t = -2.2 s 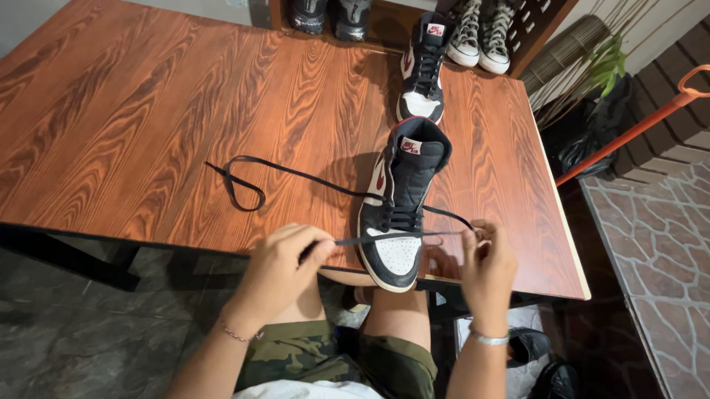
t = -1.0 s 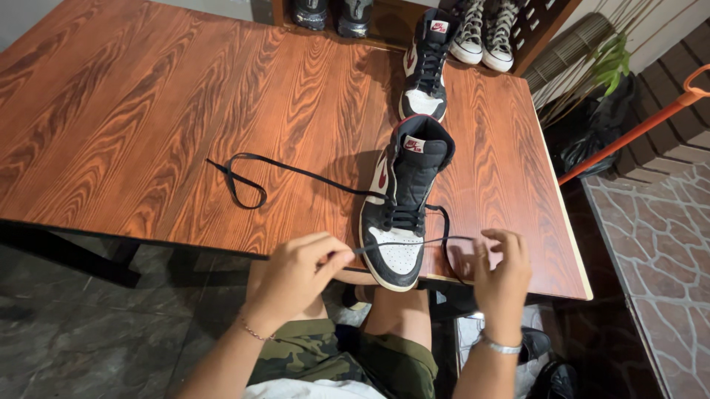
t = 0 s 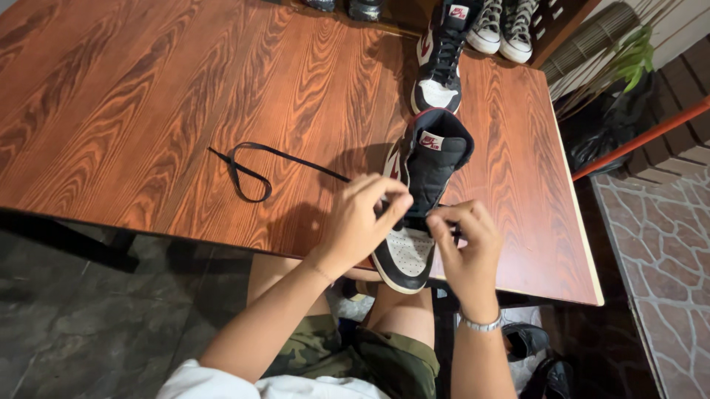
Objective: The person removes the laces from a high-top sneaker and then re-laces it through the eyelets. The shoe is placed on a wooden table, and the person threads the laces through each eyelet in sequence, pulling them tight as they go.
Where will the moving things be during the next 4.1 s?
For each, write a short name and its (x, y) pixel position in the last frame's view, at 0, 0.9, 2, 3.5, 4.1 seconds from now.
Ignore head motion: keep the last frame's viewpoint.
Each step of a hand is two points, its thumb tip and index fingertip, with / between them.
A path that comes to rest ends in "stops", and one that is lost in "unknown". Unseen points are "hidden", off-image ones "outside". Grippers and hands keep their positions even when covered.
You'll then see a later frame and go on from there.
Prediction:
black shoelace: (415, 221) (407, 199) (408, 205) stops
black, white and red high-top sneaker: (417, 203) (421, 181) (420, 193) stops
left hand: (410, 200)/(402, 194) (399, 175)/(385, 162) (398, 179)/(393, 171) (401, 178)/(391, 174) (377, 174)/(368, 169)
right hand: (430, 218)/(434, 214) (414, 179)/(420, 177) (420, 186)/(424, 185) (412, 186)/(415, 187) (412, 186)/(415, 187)

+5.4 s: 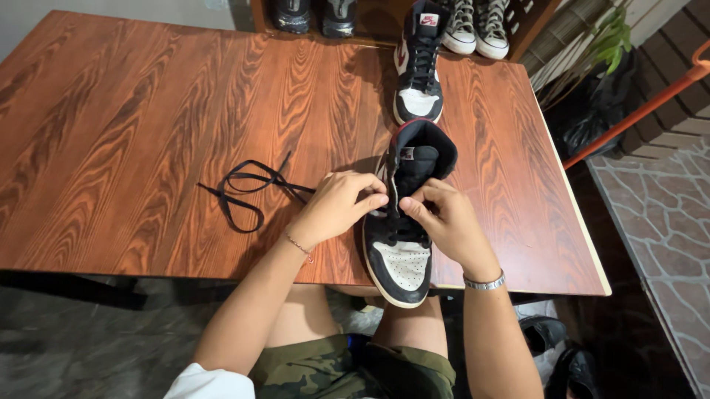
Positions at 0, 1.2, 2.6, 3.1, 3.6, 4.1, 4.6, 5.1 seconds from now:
black shoelace: (399, 225) (422, 228) (422, 228) (422, 228) (422, 228) (422, 229) (416, 236) (418, 229)
black, white and red high-top sneaker: (407, 213) (422, 217) (430, 220) (425, 212) (420, 211) (420, 217) (420, 215) (421, 209)
left hand: (388, 200)/(382, 193) (413, 154)/(411, 148) (449, 159)/(446, 157) (444, 160)/(438, 142) (403, 192)/(395, 194) (392, 219)/(388, 217) (292, 255)/(286, 249) (453, 381)/(446, 370)
right hand: (403, 203)/(414, 210) (436, 260)/(451, 239) (439, 263)/(453, 242) (431, 254)/(447, 234) (427, 251)/(442, 231) (432, 257)/(445, 236) (432, 254)/(443, 233) (440, 267)/(425, 273)

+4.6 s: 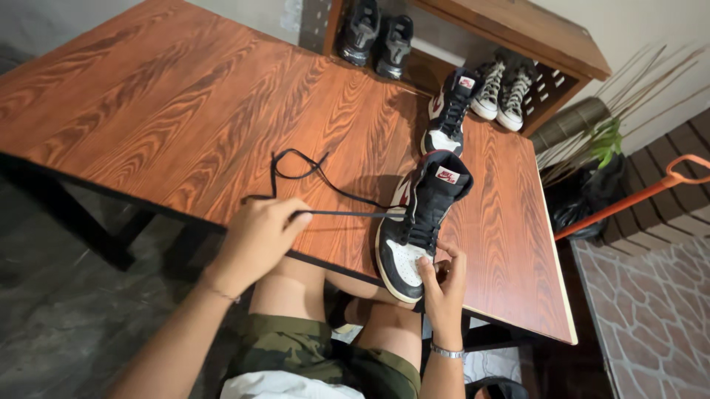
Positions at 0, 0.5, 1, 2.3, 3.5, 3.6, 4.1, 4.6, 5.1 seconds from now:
black shoelace: (417, 231) (418, 231) (427, 233) (430, 226) (448, 233) (446, 235) (443, 222) (426, 230) (426, 232)
left hand: (310, 216)/(304, 211) (420, 360)/(415, 350) (413, 360)/(428, 330) (404, 324)/(414, 303) (464, 244)/(475, 227) (471, 227)/(477, 217) (457, 199)/(458, 193) (446, 205)/(448, 201) (442, 214)/(447, 208)
right hand: (423, 259)/(436, 244) (428, 269)/(413, 272) (548, 309)/(530, 311) (416, 328)/(419, 324) (461, 246)/(464, 248) (472, 230)/(477, 230) (474, 209)/(471, 213) (453, 222)/(454, 217) (451, 223)/(453, 218)

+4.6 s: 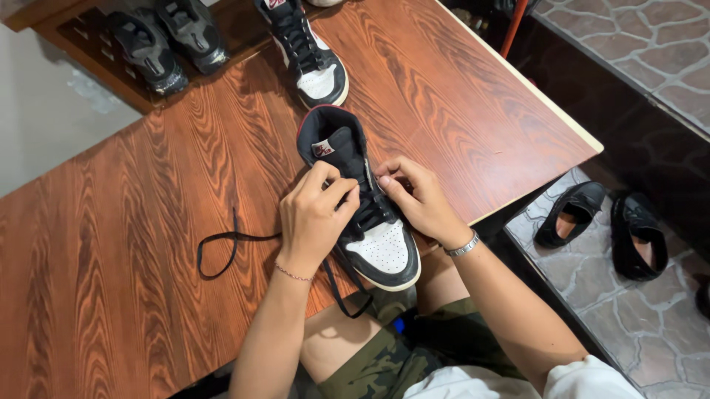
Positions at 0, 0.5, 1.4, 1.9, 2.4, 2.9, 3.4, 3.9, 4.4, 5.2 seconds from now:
black shoelace: (367, 214) (371, 214) (380, 209) (389, 210) (386, 210) (387, 210) (393, 208) (392, 210) (387, 212) (368, 210)
left hand: (355, 187)/(352, 184) (362, 193)/(360, 187) (369, 186)/(368, 179) (368, 191)/(371, 190) (374, 189)/(374, 176) (372, 184)/(367, 171) (383, 189)/(384, 179) (387, 187)/(386, 164) (384, 182)/(384, 164) (362, 200)/(359, 176)
right hand: (382, 180)/(379, 174) (381, 184)/(378, 176) (391, 181)/(387, 171) (395, 183)/(390, 172) (397, 187)/(392, 175) (398, 188)/(393, 174) (401, 189)/(395, 173) (398, 190)/(393, 174) (395, 192)/(390, 173) (380, 180)/(379, 178)

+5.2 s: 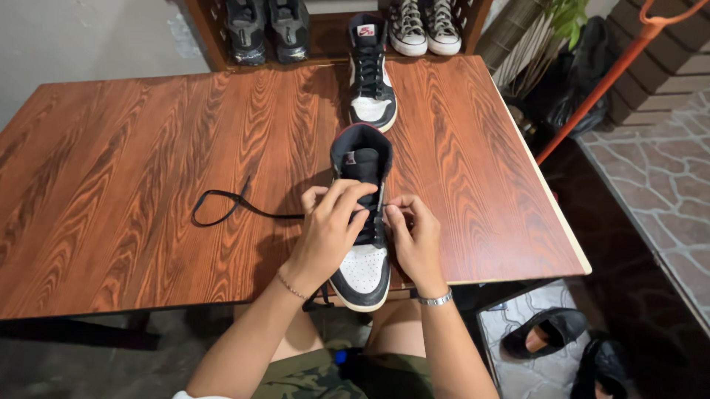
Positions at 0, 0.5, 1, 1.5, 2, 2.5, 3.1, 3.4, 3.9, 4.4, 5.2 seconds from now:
black shoelace: (369, 225) (355, 218) (358, 220) (354, 222) (359, 222) (367, 221) (355, 225) (356, 229) (361, 225) stops
black, white and red high-top sneaker: (362, 216) (352, 205) (349, 206) (353, 211) (353, 212) (353, 213) (346, 214) (347, 216) (355, 212) (358, 207) (357, 206)
left hand: (369, 212)/(375, 190) (334, 212)/(328, 200) (333, 214)/(332, 208) (333, 216)/(332, 212) (333, 218)/(332, 215) (335, 219)/(335, 216) (342, 213)/(341, 203) (345, 215)/(343, 202) (347, 216)/(346, 200) (333, 208)/(333, 197) (351, 213)/(344, 208)
right hand: (391, 207)/(391, 206) (405, 198)/(403, 199) (460, 191)/(457, 193) (486, 199)/(497, 189) (398, 197)/(401, 204) (514, 178)/(515, 185) (390, 202)/(382, 202) (389, 206)/(387, 215) (416, 194)/(408, 207) (435, 193)/(426, 202) (390, 201)/(391, 188)

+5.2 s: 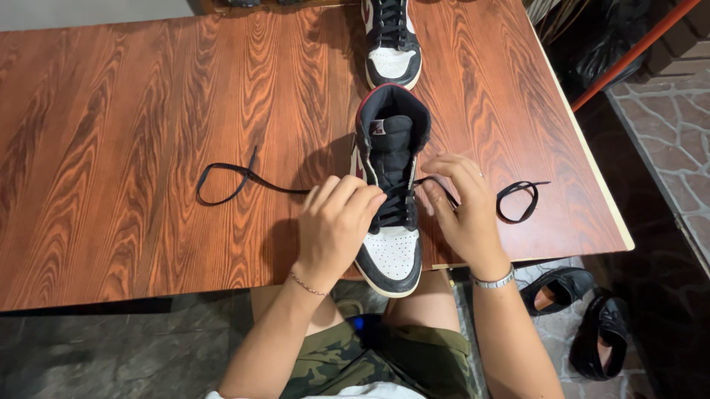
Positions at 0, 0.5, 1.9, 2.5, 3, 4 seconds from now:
left hand: (383, 198)/(376, 194) (357, 198)/(357, 191) (402, 195)/(401, 187) (396, 200)/(399, 192) (404, 200)/(404, 192) (396, 206)/(379, 202)
right hand: (428, 183)/(430, 169) (394, 193)/(389, 181) (415, 197)/(421, 189) (426, 209)/(426, 197) (416, 192)/(410, 210) (420, 194)/(421, 185)

